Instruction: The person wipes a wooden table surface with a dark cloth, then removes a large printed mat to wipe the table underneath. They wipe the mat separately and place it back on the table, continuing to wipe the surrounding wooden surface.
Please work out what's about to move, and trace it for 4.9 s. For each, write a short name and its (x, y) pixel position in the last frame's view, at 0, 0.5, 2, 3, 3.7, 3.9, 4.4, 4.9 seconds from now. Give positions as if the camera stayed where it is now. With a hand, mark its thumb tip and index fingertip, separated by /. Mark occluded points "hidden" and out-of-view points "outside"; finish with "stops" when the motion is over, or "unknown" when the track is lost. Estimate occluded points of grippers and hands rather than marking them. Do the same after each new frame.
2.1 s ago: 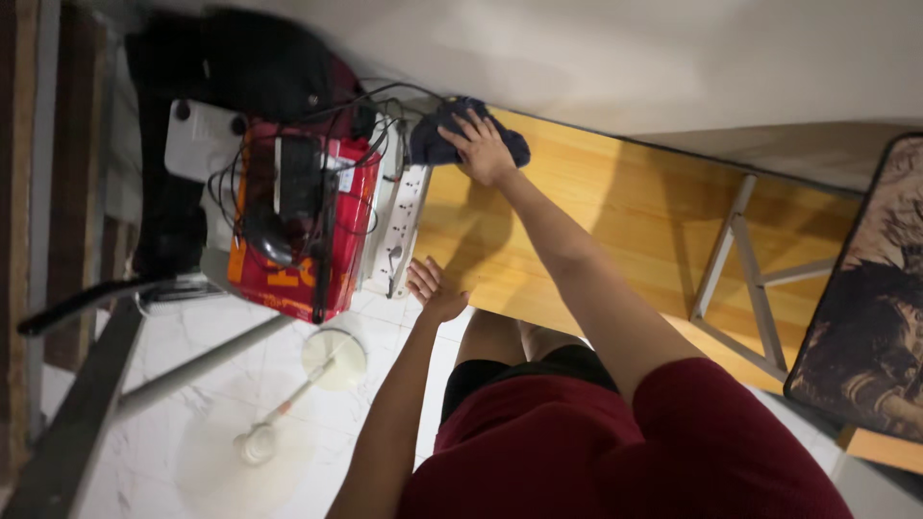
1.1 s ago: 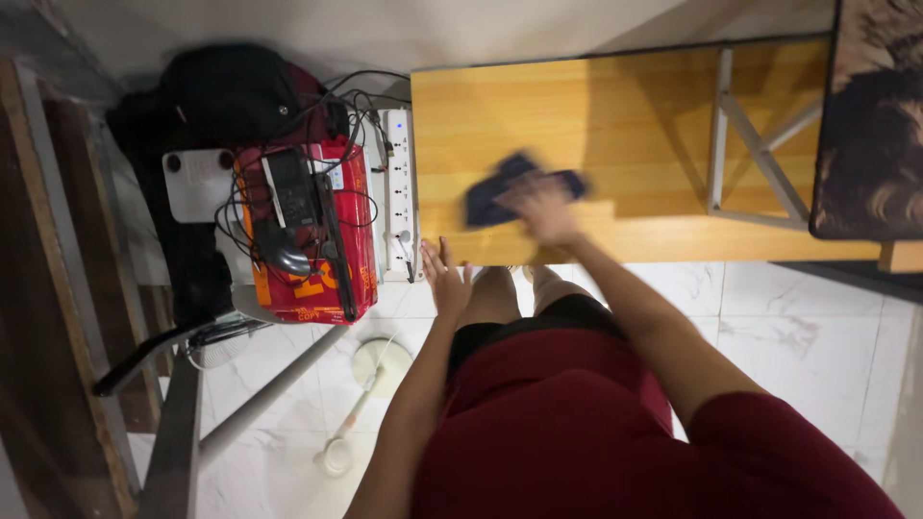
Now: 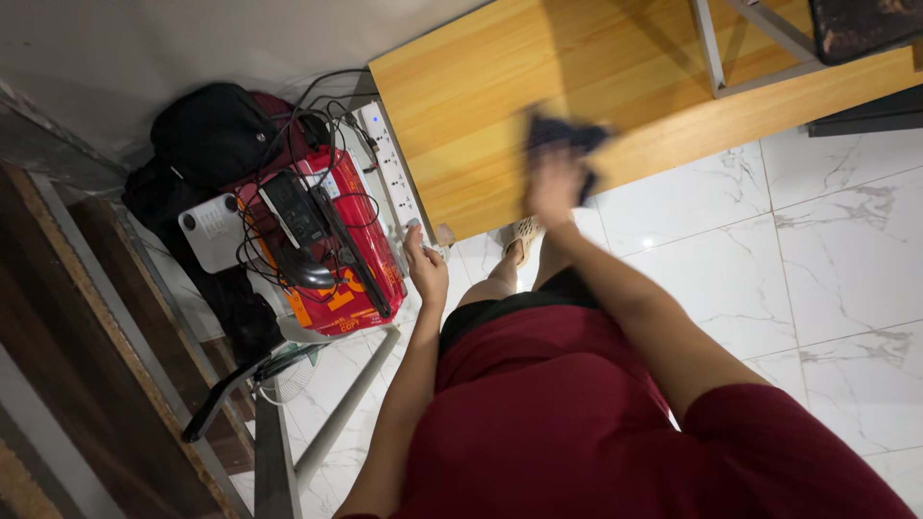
dark navy cloth: (561, 151) (603, 157) (565, 200) hidden (809, 92) (673, 155) (752, 119) (553, 253)
left hand: (428, 248)/(418, 224) (460, 241)/(449, 211) (510, 245)/(461, 241) (525, 247)/(491, 239) (538, 230)/(498, 227) (545, 225)/(506, 222) (583, 225)/(541, 200) (518, 254)/(508, 244)
right hand: (534, 178)/(534, 152) (611, 184)/(598, 165) (589, 213)/(564, 212) (626, 142)/(617, 118) (745, 100)/(770, 68) (649, 183)/(635, 167) (713, 141)/(702, 118) (570, 247)/(546, 240)

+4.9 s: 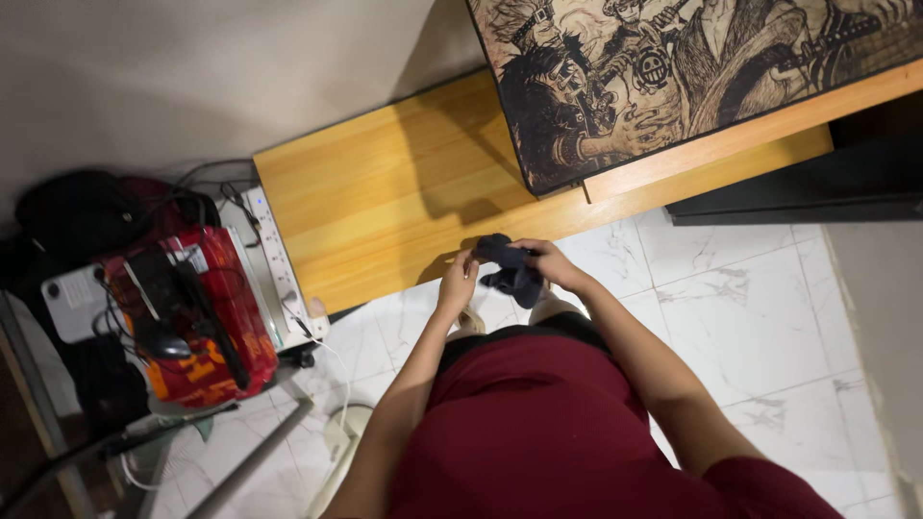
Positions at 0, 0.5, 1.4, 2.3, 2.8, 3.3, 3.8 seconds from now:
dark navy cloth: (509, 268) (787, 252) outside outside (886, 69) (884, 87) (910, 111)
small wooden stand covered by a printed anime mat: (714, 61) (714, 61) (807, 17) (689, 53) (635, 51) (638, 55) (607, 34)
left hand: (476, 261)/(468, 251) (427, 200)/(437, 189) (597, 103)/(570, 108) (455, 112)/(453, 103) (408, 90)/(408, 78) (413, 82)/(413, 70) (439, 81)/(359, 40)
right hand: (530, 262)/(511, 249) (854, 254)/(841, 221) outside outside (864, 33)/(861, 23) (864, 50)/(858, 45) outside/(914, 69)

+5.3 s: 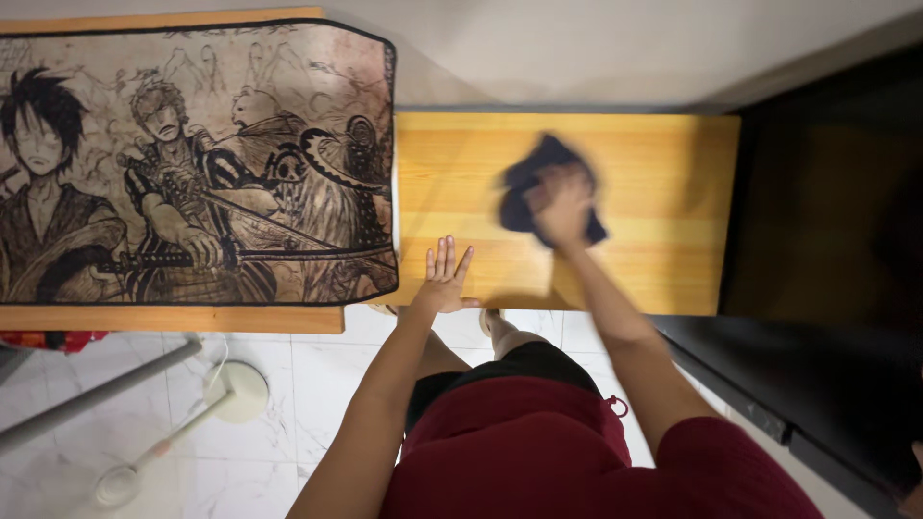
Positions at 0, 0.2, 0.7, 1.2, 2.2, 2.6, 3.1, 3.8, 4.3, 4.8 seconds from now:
dark navy cloth: (549, 193) (653, 160) (517, 152) (483, 158) (466, 157) (586, 148) (632, 143) (674, 176) (677, 183) (707, 155)
right hand: (535, 195)/(547, 176) (620, 139)/(661, 126) (510, 156)/(516, 127) (442, 158)/(454, 125) (459, 172)/(454, 142) (535, 143)/(557, 116) (619, 146)/(638, 115) (658, 167)/(696, 152) (641, 207)/(680, 174) (681, 146)/(725, 129)

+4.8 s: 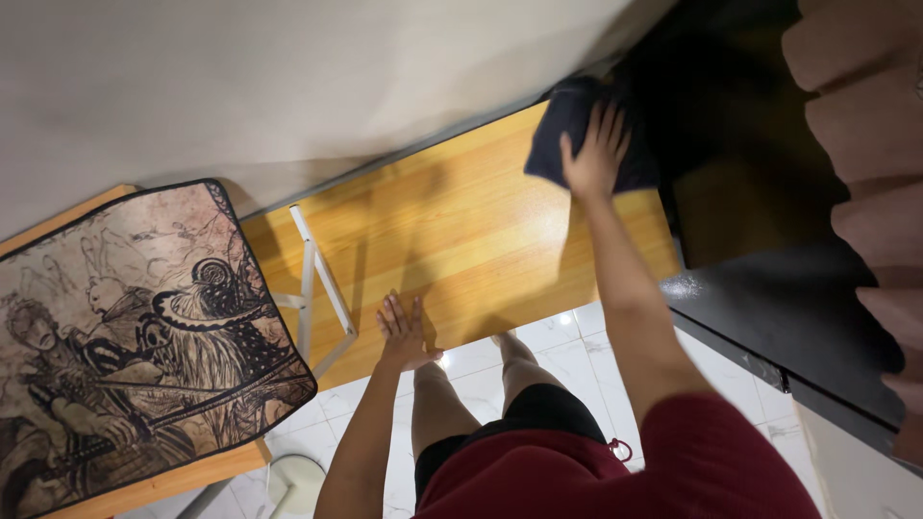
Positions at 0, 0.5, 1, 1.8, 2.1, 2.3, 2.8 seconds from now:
dark navy cloth: (591, 140) (623, 219) (539, 291) (579, 265) (431, 329) (388, 338) (419, 346)
left hand: (442, 354)/(412, 297) (440, 355)/(408, 297) (431, 357)/(397, 302) (367, 391)/(339, 370) (344, 394)/(315, 377) (344, 418)/(312, 383) (348, 424)/(318, 380)
right hand: (563, 141)/(598, 109) (600, 212)/(624, 192) (533, 318)/(531, 289) (557, 270)/(578, 251) (402, 344)/(405, 320) (375, 374)/(363, 351) (385, 361)/(395, 338)

